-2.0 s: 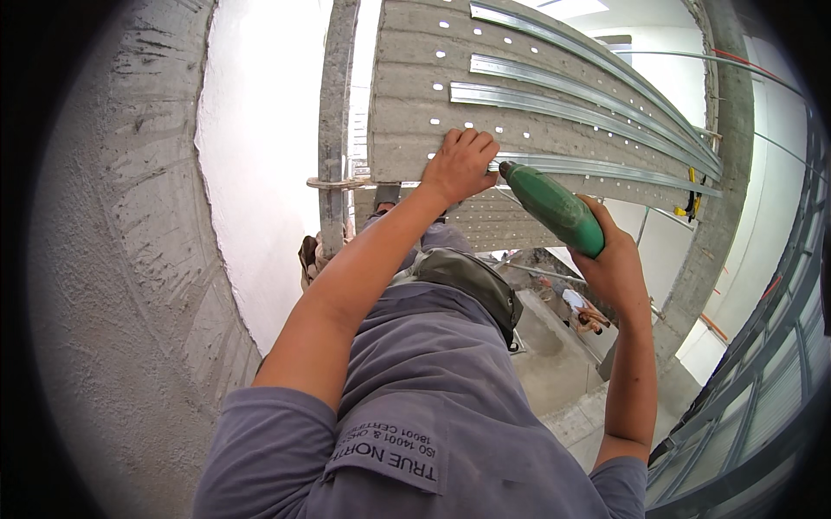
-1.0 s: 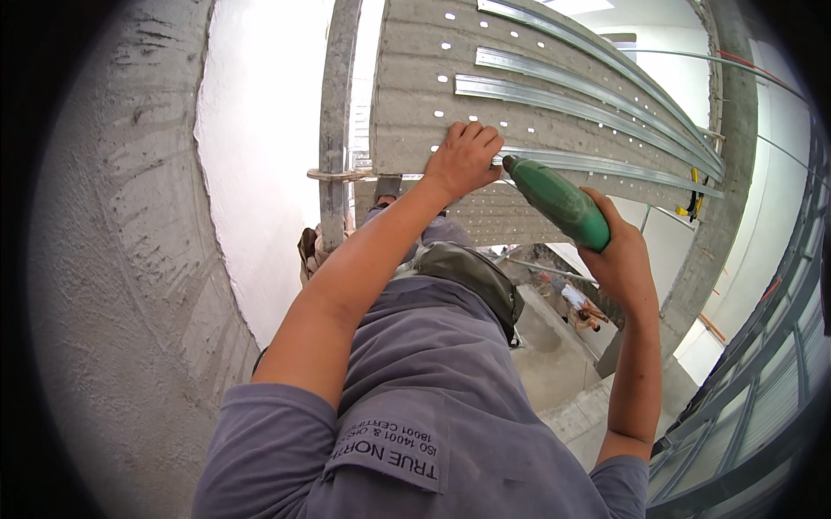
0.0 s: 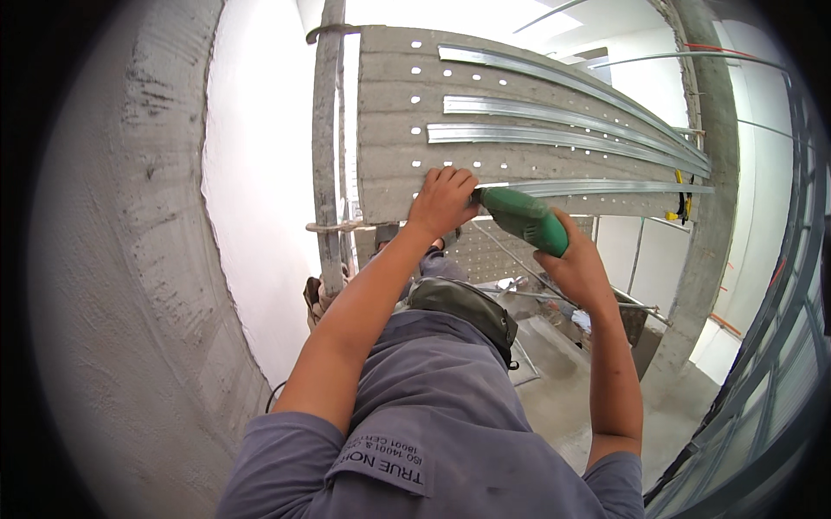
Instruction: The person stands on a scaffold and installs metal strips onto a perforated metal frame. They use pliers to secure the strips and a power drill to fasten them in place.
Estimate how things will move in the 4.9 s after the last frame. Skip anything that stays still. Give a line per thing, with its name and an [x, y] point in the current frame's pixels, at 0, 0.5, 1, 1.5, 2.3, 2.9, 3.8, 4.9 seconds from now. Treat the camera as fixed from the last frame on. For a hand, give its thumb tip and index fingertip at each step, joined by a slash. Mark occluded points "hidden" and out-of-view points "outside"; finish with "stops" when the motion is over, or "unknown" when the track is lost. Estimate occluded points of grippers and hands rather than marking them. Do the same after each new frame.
green power drill: [525, 218] [579, 272] [528, 325] [481, 331] [455, 336] [458, 329] [455, 332] [457, 323]
long silver metal strip: [597, 186] [602, 182] [601, 187] [621, 184] [620, 180] [626, 177] [641, 151] [655, 164]
long silver metal strip: [578, 140] [578, 140] [578, 140] [578, 140] [578, 140] [578, 140] [578, 140] [609, 128]
left hand: [474, 208]/[475, 184] [470, 204]/[469, 180] [468, 205]/[468, 181] [452, 185]/[452, 162] [453, 180]/[450, 156] [460, 167]/[457, 146] [477, 120]/[476, 100] [445, 129]/[451, 100]
right hand: [542, 255]/[551, 210] [578, 314]/[604, 280] [519, 346]/[537, 335] [473, 341]/[478, 338] [449, 339]/[449, 342] [453, 333]/[453, 335] [447, 338]/[447, 341] [450, 331]/[449, 333]

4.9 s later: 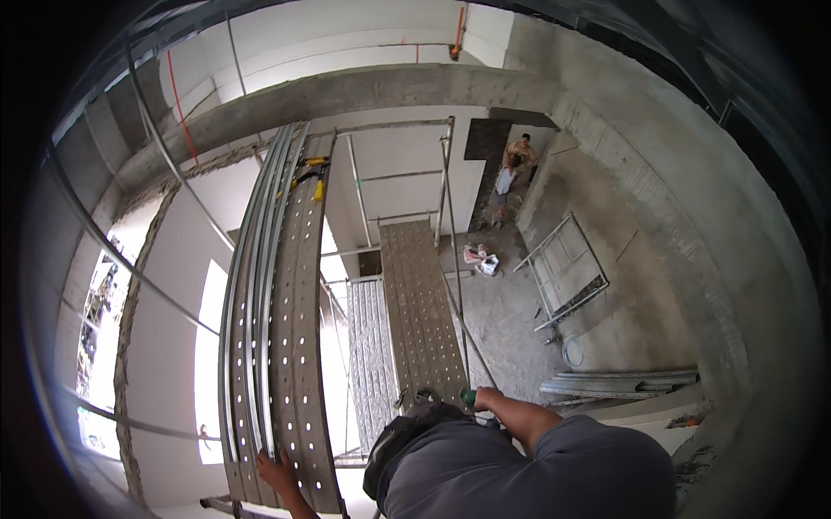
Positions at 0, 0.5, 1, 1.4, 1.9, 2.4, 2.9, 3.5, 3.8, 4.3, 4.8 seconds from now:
green power drill: [469, 397] [470, 403] [473, 395] [469, 374] [467, 360] [466, 360] [473, 366] [490, 350] [452, 318] [356, 357] [341, 405]
long silver metal strip: [255, 279] [255, 279] [255, 279] [255, 279] [255, 279] [255, 279] [246, 272] [252, 309] [259, 318] stops
long silver metal strip: [266, 279] [270, 268] [266, 262] [269, 268] [284, 278] [279, 274] [264, 294] [264, 294] [272, 317] [283, 313] [277, 306]
left hand: [284, 452]/[265, 450] [270, 441]/[250, 442] [273, 444]/[256, 444] [281, 449]/[264, 450] [308, 429]/[299, 448] [304, 427]/[295, 445] [268, 408]/[258, 423] [267, 450]/[255, 455] [297, 470]/[278, 474] [301, 460]/[286, 462] [293, 454]/[277, 454]
right hand: [475, 405]/[482, 401] [475, 411]/[480, 407] [480, 402]/[486, 397] [474, 383]/[480, 376] [472, 370]/[480, 365] [467, 370]/[476, 367] [470, 370]/[480, 367] [489, 361]/[490, 345] [469, 328]/[462, 314] [388, 365]/[371, 343] [374, 415]/[349, 381]

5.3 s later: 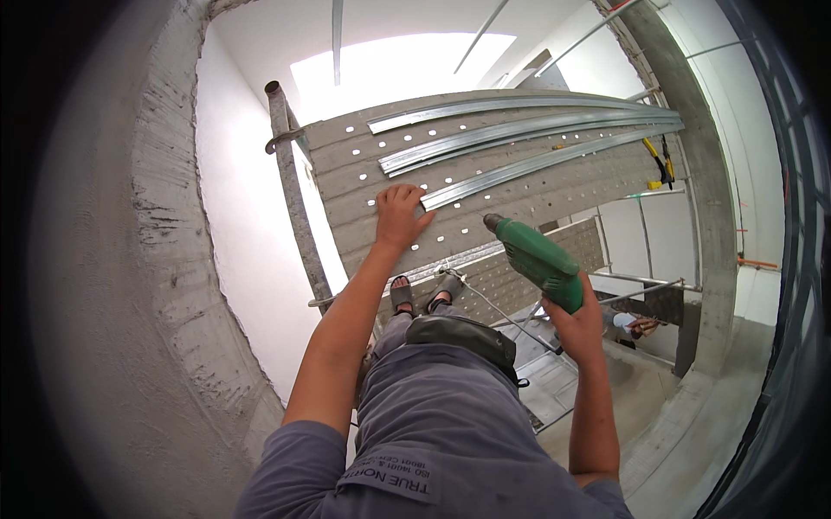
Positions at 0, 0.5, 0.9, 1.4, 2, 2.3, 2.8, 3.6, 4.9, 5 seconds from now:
green power drill: [538, 261] [502, 227] [483, 192] [476, 178] [481, 179] [475, 178] [478, 182] [461, 190] [497, 211] [499, 217]
left hand: [431, 211]/[423, 190] [428, 197]/[419, 177] [431, 198]/[423, 177] [430, 197]/[423, 175] [433, 196]/[425, 178] [434, 196]/[427, 177] [435, 196]/[428, 177] [426, 199]/[421, 178] [406, 197]/[399, 177] [391, 194]/[384, 173]
right hand: [546, 304]/[568, 268] [513, 262]/[533, 218] [493, 220]/[502, 177] [490, 201]/[483, 158] [492, 199]/[487, 154] [487, 195]/[473, 153] [494, 200]/[478, 155] [489, 212]/[480, 167] [528, 251]/[546, 217] [531, 255]/[539, 226]

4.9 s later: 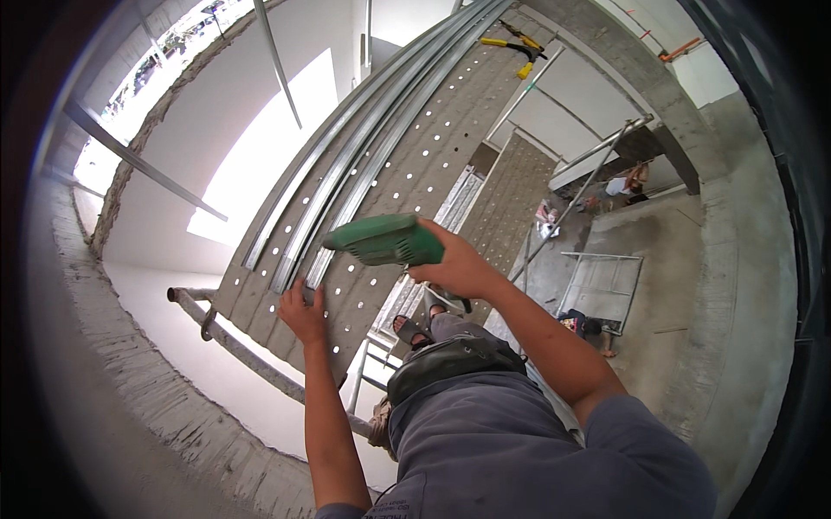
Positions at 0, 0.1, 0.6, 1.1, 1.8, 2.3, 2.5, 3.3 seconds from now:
green power drill: [387, 240] [396, 240] [319, 272] [321, 250] [336, 243] [336, 243] [336, 243] hidden
long silver metal strip: [386, 149] [376, 148] [447, 121] [447, 121] [447, 121] hidden hidden hidden
left hand: [317, 289]/[298, 280] [305, 297]/[287, 288] [276, 320]/[260, 309] [349, 267]/[321, 236] [338, 260]/[309, 229] [463, 195]/[466, 172] [647, 207]/[653, 203] [552, 249]/[551, 240]
right hand: [413, 274]/[410, 225] [424, 270]/[417, 233] [364, 273]/[356, 271] [380, 249]/[379, 233] [474, 330]/[482, 322] [515, 352]/[517, 355] [519, 369]/[519, 374] [483, 421]/[483, 423]

